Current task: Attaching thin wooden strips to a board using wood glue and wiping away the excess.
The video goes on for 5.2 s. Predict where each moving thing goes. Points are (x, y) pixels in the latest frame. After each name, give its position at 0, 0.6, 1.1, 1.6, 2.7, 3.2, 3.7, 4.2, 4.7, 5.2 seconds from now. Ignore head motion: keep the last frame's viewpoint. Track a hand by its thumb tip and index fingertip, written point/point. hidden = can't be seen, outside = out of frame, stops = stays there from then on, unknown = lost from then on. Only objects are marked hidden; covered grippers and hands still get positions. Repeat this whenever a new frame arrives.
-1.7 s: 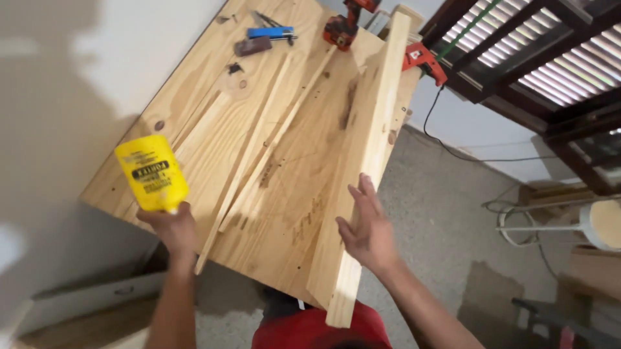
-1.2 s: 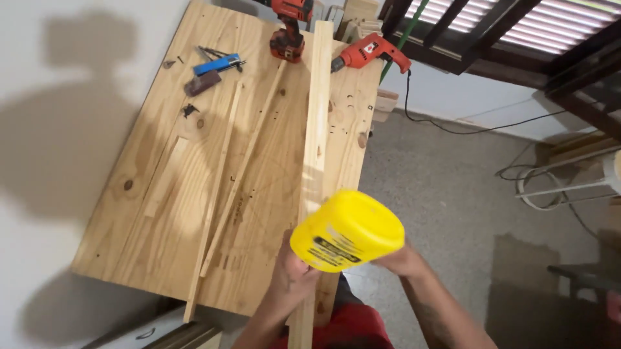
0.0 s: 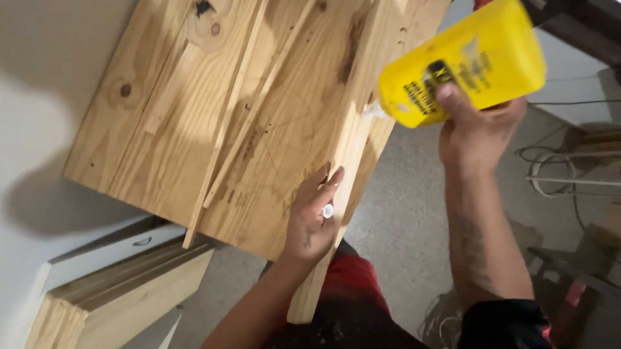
yellow glue bottle: (461, 66) (464, 72) (454, 90) (460, 105) (200, 158) (127, 159) stops
small white bottle cap: (328, 210) (326, 208) (324, 206) (321, 201) hidden (137, 201) (161, 200) stops
left hand: (324, 209)/(340, 172) (327, 199)/(338, 190) (330, 191)/(337, 172) (326, 187)/(327, 168) (213, 190)/(209, 180) (146, 193)/(133, 201) (304, 267)/(310, 259) (310, 277)/(315, 257) stops
right hand: (444, 87)/(467, 65) (450, 81)/(481, 52) (444, 107)/(475, 78) (460, 121)/(474, 106) (404, 132)/(408, 103) (391, 109)/(378, 75) (387, 135)/(365, 103) (378, 175)/(353, 159) (392, 126)/(366, 90) (384, 147)/(362, 124)

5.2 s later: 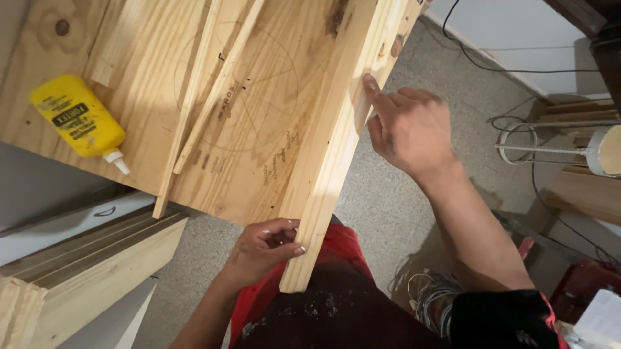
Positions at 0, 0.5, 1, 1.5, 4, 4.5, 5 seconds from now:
left hand: (302, 250)/(304, 228) (303, 250)/(304, 229) (299, 243)/(301, 220) (292, 239)/(292, 221) unknown
right hand: (385, 107)/(362, 80) (373, 142)/(349, 123) (341, 233)/(320, 210) (395, 79)/(386, 16) outside outside outside

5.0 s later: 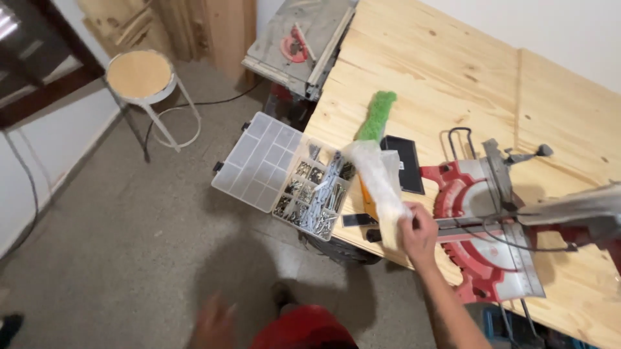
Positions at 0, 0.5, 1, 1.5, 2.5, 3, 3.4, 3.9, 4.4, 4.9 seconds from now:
translucent plastic bag of sawdust: (379, 189) (246, 300) outside outside outside outside outside outside stops
left hand: (249, 287)/(236, 275) (208, 305)/(208, 266) outside outside outside outside outside outside outside outside
right hand: (404, 213)/(403, 216) (288, 287)/(283, 288) (187, 343)/outside outside outside outside outside outside outside outside

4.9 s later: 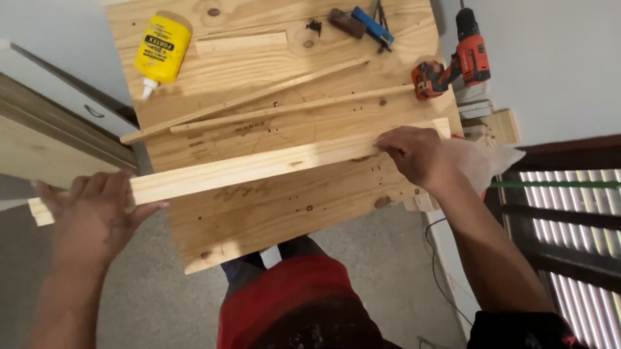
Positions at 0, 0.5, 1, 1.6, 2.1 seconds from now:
wooden board with edge strip: (254, 168) (268, 156) (243, 157) (234, 155) (224, 160)
left hand: (163, 207)/(123, 182) (89, 203)/(81, 172) (66, 200)/(54, 170) (66, 200)/(42, 168) (67, 201)/(39, 172)
right hand: (384, 143)/(379, 141) (315, 153)/(307, 145) (243, 155)/(242, 159) (101, 182)/(99, 187) (7, 199)/(18, 200)

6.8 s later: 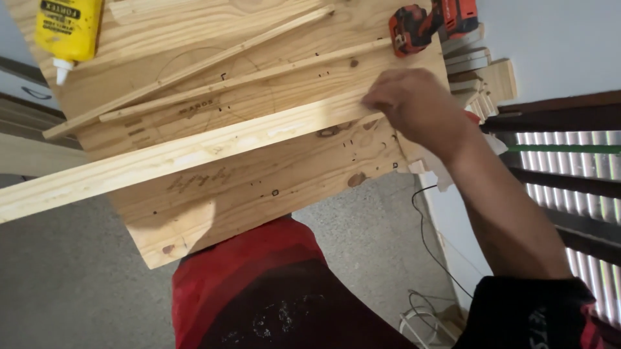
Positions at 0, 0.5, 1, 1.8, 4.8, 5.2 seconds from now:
wooden board with edge strip: hidden hidden (204, 150) (157, 163) hidden (211, 151)
right hand: (367, 103)/(363, 114) (317, 123)/(322, 130) (279, 134)/(261, 137) (156, 163)/(124, 171) (358, 128)/(397, 75) (127, 231)/(130, 167)

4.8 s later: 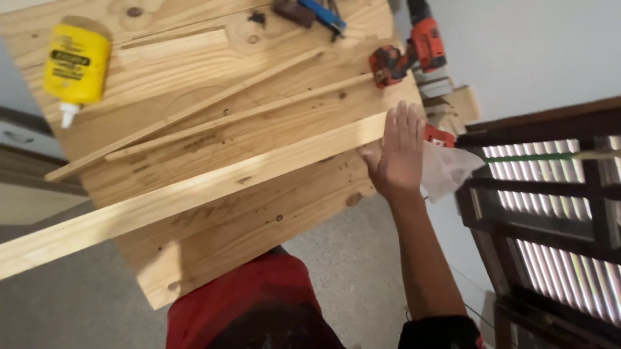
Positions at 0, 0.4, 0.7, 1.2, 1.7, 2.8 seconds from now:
wooden board with edge strip: hidden (210, 189) (215, 194) (168, 221) (112, 245) (130, 234)
right hand: (356, 158)/(389, 112) (148, 277)/(153, 212) (244, 221)/(263, 167) (11, 345)/(35, 272) (7, 324)/(25, 263) outside

